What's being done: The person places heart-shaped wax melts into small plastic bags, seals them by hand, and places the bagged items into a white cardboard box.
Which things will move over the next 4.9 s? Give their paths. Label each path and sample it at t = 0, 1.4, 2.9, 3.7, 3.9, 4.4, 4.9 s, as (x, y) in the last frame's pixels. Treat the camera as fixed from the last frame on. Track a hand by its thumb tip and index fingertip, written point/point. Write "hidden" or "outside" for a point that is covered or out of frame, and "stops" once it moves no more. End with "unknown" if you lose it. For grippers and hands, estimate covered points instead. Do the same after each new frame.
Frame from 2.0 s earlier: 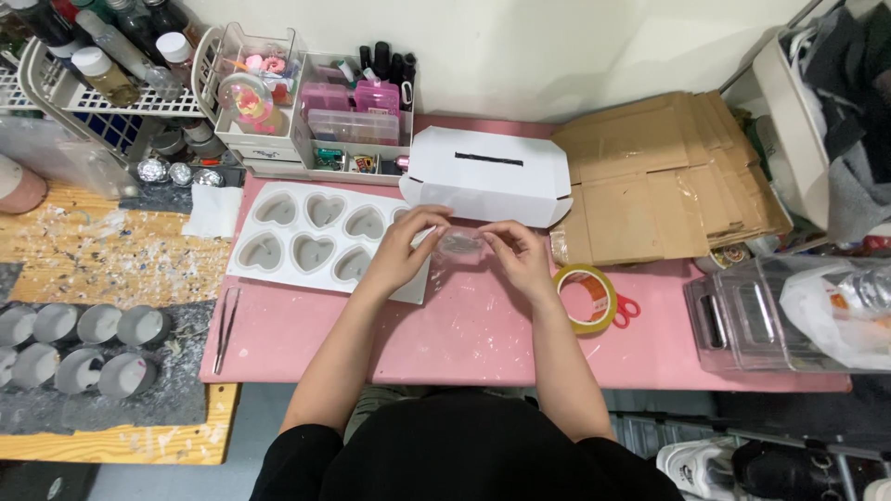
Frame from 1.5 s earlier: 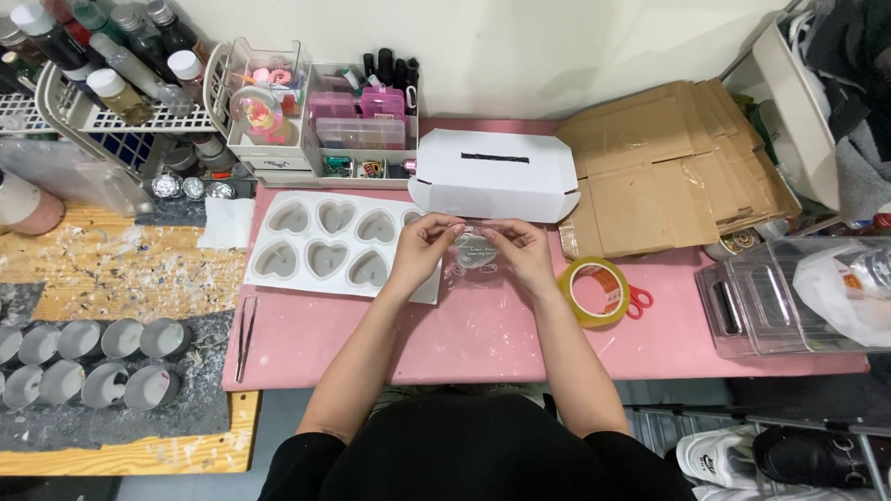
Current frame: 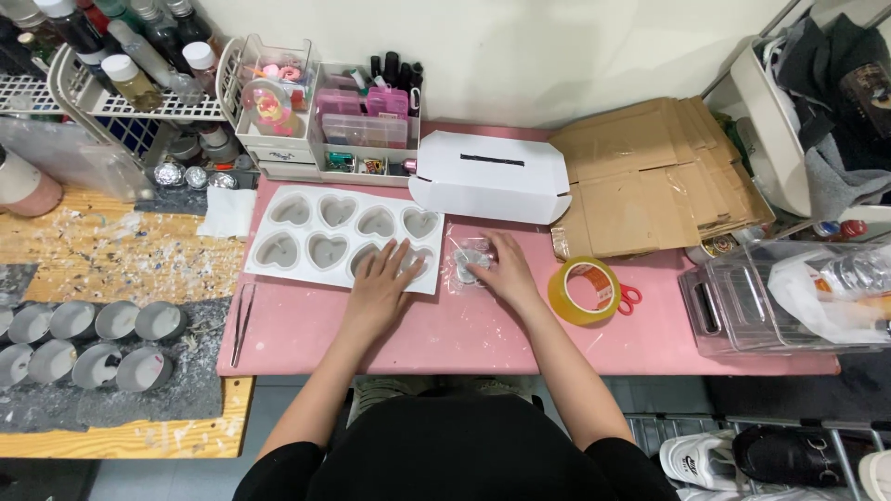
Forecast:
white cardboard box: (490, 177) (497, 163) (501, 154) (495, 164) stops
small clear plastic bag: hidden hidden hidden hidden hidden (454, 155) (387, 214)
left hand: (411, 296)/(421, 258) (442, 167)/(443, 161) (444, 168)/(444, 164) (468, 155)/(469, 140) (453, 145)/(450, 142) (440, 157)/(437, 155) (393, 225)/(392, 220)
right hand: (469, 266)/(482, 230) (465, 181)/(469, 168) (561, 143)/(570, 129) (492, 177)/(500, 158) (501, 170)/(505, 156) (457, 185)/(463, 168) (514, 190)/(512, 181)

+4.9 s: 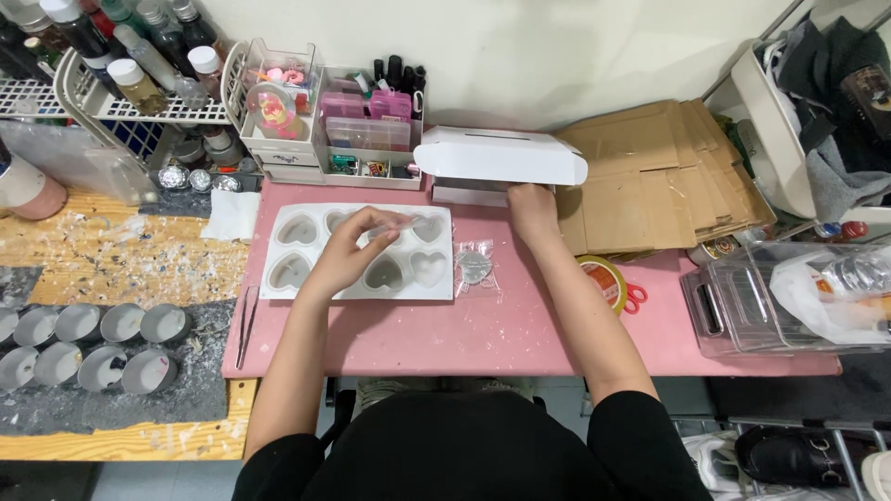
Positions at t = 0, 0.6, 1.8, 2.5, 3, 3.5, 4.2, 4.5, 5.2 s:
small clear plastic bag: (391, 225) (464, 294) (504, 237) (504, 237) (504, 237) (504, 237) (502, 238) (492, 236) (467, 234)
grey heart wax melt: (429, 227) (429, 227) (429, 227) (429, 227) (416, 228) (408, 217) hidden hidden hidden
left hand: (397, 237)/(396, 231) (446, 282)/(447, 279) (424, 242)/(417, 212) (424, 242)/(413, 206) (428, 235)/(408, 223) (406, 226)/(402, 226) (421, 258)/(426, 247) (431, 260)/(424, 236) (471, 261)/(458, 211)
right hand: (518, 199)/(516, 190) (474, 298)/(471, 288) (442, 220)/(448, 224) (446, 218)/(448, 216) (438, 224)/(443, 211) (433, 237)/(434, 215) (502, 266)/(505, 254) (511, 239)/(508, 231) (476, 242)/(479, 229)

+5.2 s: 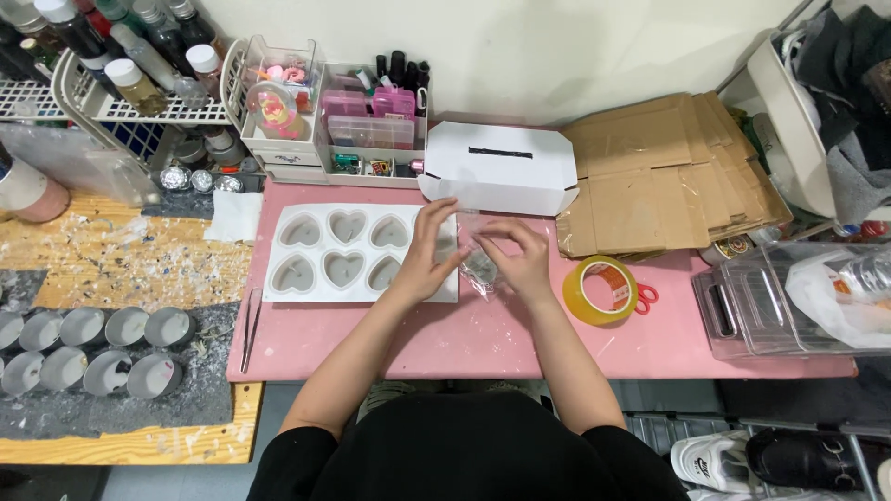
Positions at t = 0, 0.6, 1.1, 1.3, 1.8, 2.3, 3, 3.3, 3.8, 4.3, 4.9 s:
small clear plastic bag: (471, 232) (464, 231) (457, 230) (479, 236) (461, 237) (457, 238) (443, 266) (441, 269) (436, 259) (434, 257) (466, 249)
grey heart wax melt: hidden hidden hidden hidden hidden hidden hidden hidden (437, 233) (436, 229) (500, 197)
left hand: (475, 259)/(461, 209) (441, 226)/(445, 217) (450, 232)/(449, 219) (441, 226)/(396, 195) (472, 257)/(446, 221) (454, 248)/(467, 242) (424, 254)/(445, 243) (436, 262)/(442, 236) (423, 267)/(416, 255) (420, 249)/(412, 241) (450, 247)/(441, 240)
right hand: (480, 240)/(483, 226) (478, 235)/(484, 206) (474, 238)/(477, 227) (480, 234)/(484, 228) (471, 247)/(471, 233) (470, 237)/(469, 223) (446, 250)/(431, 238) (444, 258)/(429, 240) (447, 224)/(436, 222) (446, 254)/(453, 234) (511, 208)/(512, 197)

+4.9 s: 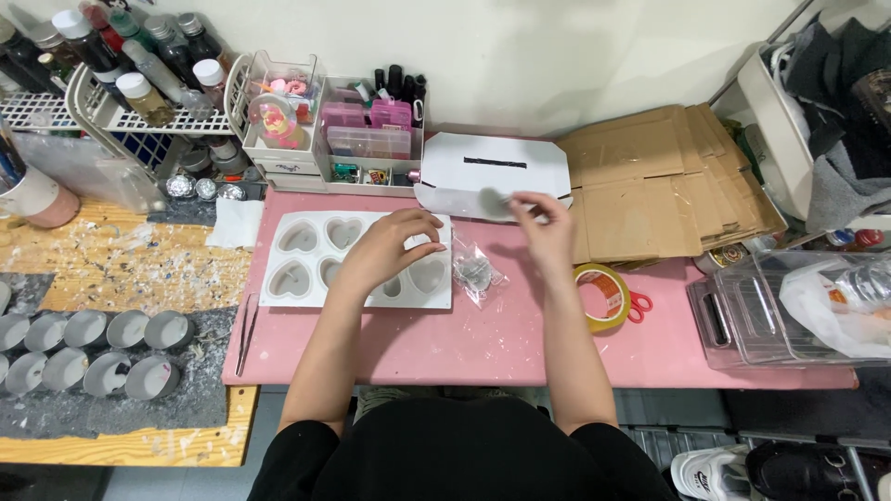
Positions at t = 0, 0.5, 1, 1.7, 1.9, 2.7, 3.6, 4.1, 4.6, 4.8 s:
small clear plastic bag: (457, 250) (472, 249) (475, 252) (477, 257) (476, 252) (493, 241) (495, 226) (503, 234) (488, 248) (485, 246)
grey heart wax melt: (493, 202) (481, 230) (481, 237) (483, 240) (479, 235) (492, 235) (495, 229) (504, 234) (488, 248) (485, 246)
left hand: (442, 249)/(433, 242) (467, 259)/(458, 248) (469, 259)/(464, 248) (475, 252)/(468, 241) (471, 248)/(466, 238) (475, 254)/(464, 244) (481, 238)/(487, 213) (483, 239)/(484, 218) (481, 229)/(475, 221) (480, 229)/(473, 217)
right hand: (503, 213)/(504, 202) (485, 219)/(480, 213) (481, 227)/(474, 214) (490, 228)/(496, 221) (493, 230)/(496, 226) (512, 211)/(503, 209) (515, 212)/(510, 204) (519, 214)/(516, 208) (505, 230)/(516, 185) (504, 227)/(493, 217)

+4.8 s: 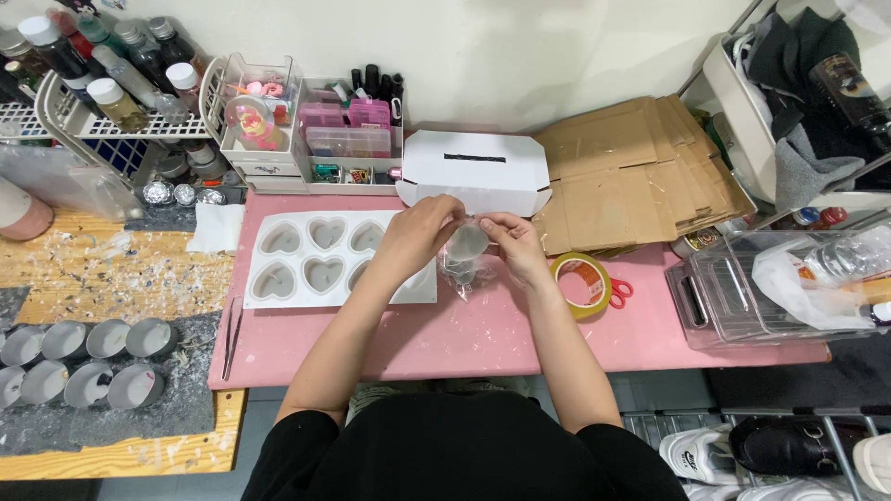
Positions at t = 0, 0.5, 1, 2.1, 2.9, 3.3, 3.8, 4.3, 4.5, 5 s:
white cardboard box: (473, 171) (473, 171) (473, 171) (473, 171) (473, 171) (473, 171) (473, 171) (473, 171) (473, 171) (473, 146)
small clear plastic bag: (468, 244) (464, 241) (462, 247) (461, 251) (507, 242) (500, 252) (503, 252) stops
grey heart wax melt: (468, 244) (464, 244) (462, 251) (461, 254) (507, 246) (503, 256) stops
left hand: (462, 226)/(455, 214) (446, 219)/(450, 211) (438, 223)/(444, 218) (448, 226)/(451, 219) (465, 268)/(462, 246) (475, 294)/(467, 259) (492, 308)/(477, 260) (459, 259)/(445, 228) (434, 235)/(426, 217) (430, 163)/(418, 121)
right hand: (487, 224)/(476, 215) (481, 223)/(480, 218) (485, 227)/(480, 218) (474, 235)/(476, 225) (519, 225)/(517, 219) (506, 243)/(523, 218) (489, 278)/(496, 253) (517, 222)/(547, 202) (525, 210)/(554, 205) (513, 153)/(514, 134)

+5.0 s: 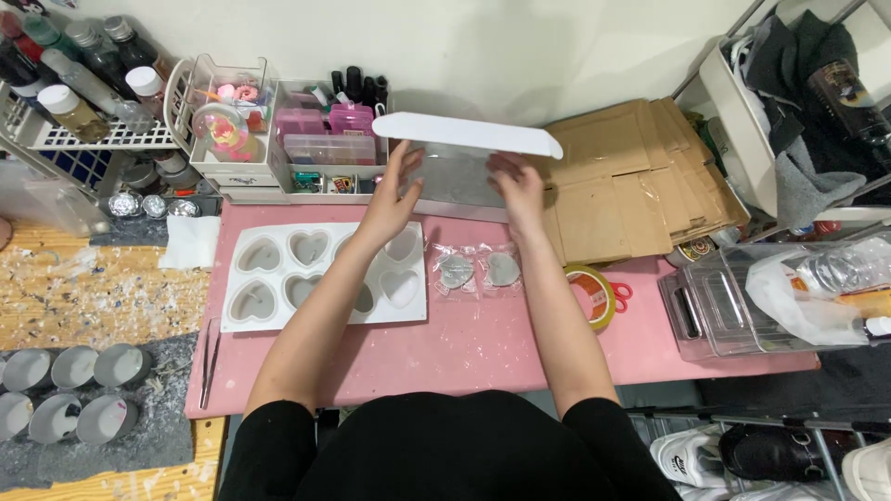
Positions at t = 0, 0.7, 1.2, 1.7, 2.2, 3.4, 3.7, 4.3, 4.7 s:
white cardboard box: (465, 164) (466, 158) (463, 190) stops
small clear plastic bag: hidden hidden (479, 227) (452, 282) (465, 275) (464, 283) stops
left hand: (420, 184)/(407, 141) (429, 184)/(421, 139) (451, 236)/(456, 203) (434, 269)/(437, 266) (447, 284)/(444, 280) (442, 275)/(437, 278) stops
right hand: (507, 170)/(507, 150) (463, 177)/(460, 171) (488, 205)/(485, 199) (478, 263)/(480, 243) (463, 277)/(478, 252) (490, 259)/(490, 252) (496, 259)/(499, 252) (504, 256)/(504, 254) (502, 254)/(500, 253)

